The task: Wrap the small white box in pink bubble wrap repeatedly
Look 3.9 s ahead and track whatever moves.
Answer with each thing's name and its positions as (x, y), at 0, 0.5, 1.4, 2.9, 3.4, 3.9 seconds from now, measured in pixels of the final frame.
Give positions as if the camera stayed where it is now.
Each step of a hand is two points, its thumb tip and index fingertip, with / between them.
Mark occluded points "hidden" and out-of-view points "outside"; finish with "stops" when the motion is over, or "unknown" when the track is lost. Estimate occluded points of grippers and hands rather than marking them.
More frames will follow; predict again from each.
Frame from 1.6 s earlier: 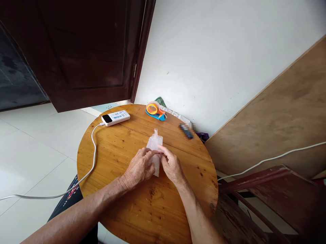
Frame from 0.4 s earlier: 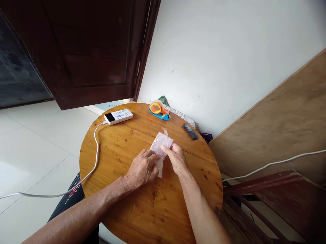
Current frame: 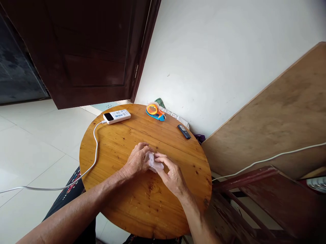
left hand: (151, 161)/(153, 150) (150, 158)/(154, 153) (153, 154)/(150, 144) (150, 164)/(153, 154) (150, 162)/(154, 153) (152, 163)/(157, 160)
right hand: (160, 164)/(155, 162) (155, 159)/(155, 157) (155, 157)/(152, 158) (158, 148)/(156, 150) (157, 156)/(155, 159) (161, 160)/(156, 161)

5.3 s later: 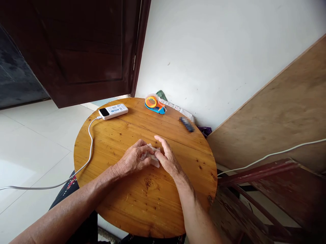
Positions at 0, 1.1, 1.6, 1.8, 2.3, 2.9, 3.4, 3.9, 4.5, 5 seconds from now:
pink bubble wrap sheet: (153, 156) (151, 154) (151, 155) (152, 155) (155, 146) (155, 145) (160, 148) (153, 147) (154, 150) (149, 147)
left hand: (150, 158)/(155, 155) (132, 135)/(136, 133) (146, 151)/(146, 140) (147, 153)/(148, 140) (145, 137)/(144, 132) (151, 151)/(151, 146) (157, 165)/(162, 150) (145, 148)/(142, 146) (145, 137)/(151, 137) (137, 134)/(138, 129)
right hand: (156, 151)/(155, 137) (157, 151)/(159, 139) (161, 143)/(154, 146) (159, 143)/(151, 146) (171, 121)/(170, 115) (157, 144)/(158, 146) (180, 149)/(177, 146) (166, 146)/(164, 145) (159, 134)/(157, 135) (187, 147)/(182, 140)

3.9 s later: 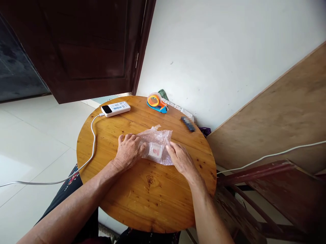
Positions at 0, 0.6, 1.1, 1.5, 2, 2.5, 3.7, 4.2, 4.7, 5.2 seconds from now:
pink bubble wrap sheet: (155, 146) (156, 149) (151, 146) (151, 146) (148, 157) (152, 155) (154, 160) (153, 159) (152, 147) (152, 156)
left hand: (148, 147)/(144, 145) (148, 136)/(153, 136) (140, 133)/(140, 128) (141, 148)/(140, 154) (147, 160)/(150, 144) (148, 179)/(149, 145) (149, 182)/(152, 147) (151, 174)/(152, 148) (143, 151)/(144, 135) (139, 170)/(148, 155)
right hand: (168, 145)/(165, 144) (161, 133)/(159, 134) (190, 147)/(185, 140) (166, 173)/(160, 164) (153, 160)/(146, 153) (168, 158)/(166, 150) (178, 160)/(178, 146) (164, 146)/(165, 140) stops

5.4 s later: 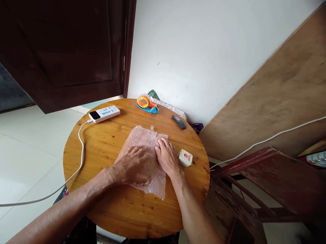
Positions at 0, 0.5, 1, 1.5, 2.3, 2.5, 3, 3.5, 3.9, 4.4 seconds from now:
pink bubble wrap sheet: (144, 161) (147, 161) (144, 161) (143, 155) (143, 162) (143, 162) (144, 161) (150, 148) stops
small white box with red logo: (185, 158) (185, 158) (157, 147) (150, 153) (145, 154) stops
left hand: (146, 181)/(150, 157) (150, 187)/(151, 157) (149, 185)/(152, 155) (133, 150)/(140, 148) (134, 153)/(140, 149) (134, 151)/(141, 147) (120, 182)/(130, 177) (138, 146)/(139, 148) (139, 147)/(140, 148) (137, 150)/(138, 151)
right hand: (158, 147)/(157, 141) (170, 148)/(174, 135) (157, 152)/(158, 141) (147, 158)/(145, 146) (147, 159)/(144, 150) (146, 160)/(144, 148) (152, 150)/(151, 145) (162, 156)/(154, 139) (152, 149)/(153, 152) (154, 147)/(155, 150)

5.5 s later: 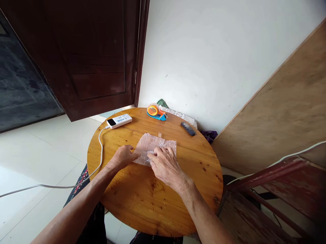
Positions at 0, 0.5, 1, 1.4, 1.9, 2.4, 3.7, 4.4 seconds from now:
pink bubble wrap sheet: (154, 149) (160, 149) (163, 155) (163, 155) (161, 153) (155, 149) (156, 152) (155, 152)
left hand: (138, 155)/(135, 151) (148, 154)/(147, 154) (153, 159)/(154, 161) (156, 160)/(157, 160) (155, 160)/(155, 161) (157, 162)/(158, 159) (153, 162)/(159, 158) (153, 162)/(159, 157)
right hand: (153, 160)/(151, 161) (154, 160)/(149, 145) (176, 167)/(177, 159) (168, 161)/(173, 153) (167, 159)/(169, 149) (159, 158)/(157, 151) (166, 149)/(167, 143) (163, 139)/(164, 136)

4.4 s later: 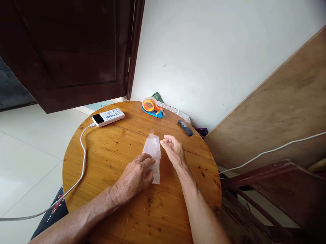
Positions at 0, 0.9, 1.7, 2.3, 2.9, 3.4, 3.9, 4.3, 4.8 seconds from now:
pink bubble wrap sheet: (152, 157) (153, 155) (154, 156) (153, 172) (156, 175) (150, 169) stops
small white box with red logo: hidden hidden hidden hidden hidden (149, 172) (148, 177) (148, 175) (147, 178)
left hand: (150, 170)/(158, 163) (150, 170)/(158, 166) (150, 170)/(155, 161) (151, 173)/(154, 159) (149, 177)/(156, 168) (146, 165)/(144, 167) (148, 166)/(140, 162) (147, 167)/(143, 168) (147, 172)/(147, 166)
right hand: (162, 141)/(163, 137) (164, 137)/(154, 128) (157, 141)/(158, 142) (160, 180)/(156, 180) (163, 172)/(161, 171) (158, 157)/(156, 162) (153, 164)/(154, 153) (159, 160)/(161, 152) (152, 169)/(150, 156)

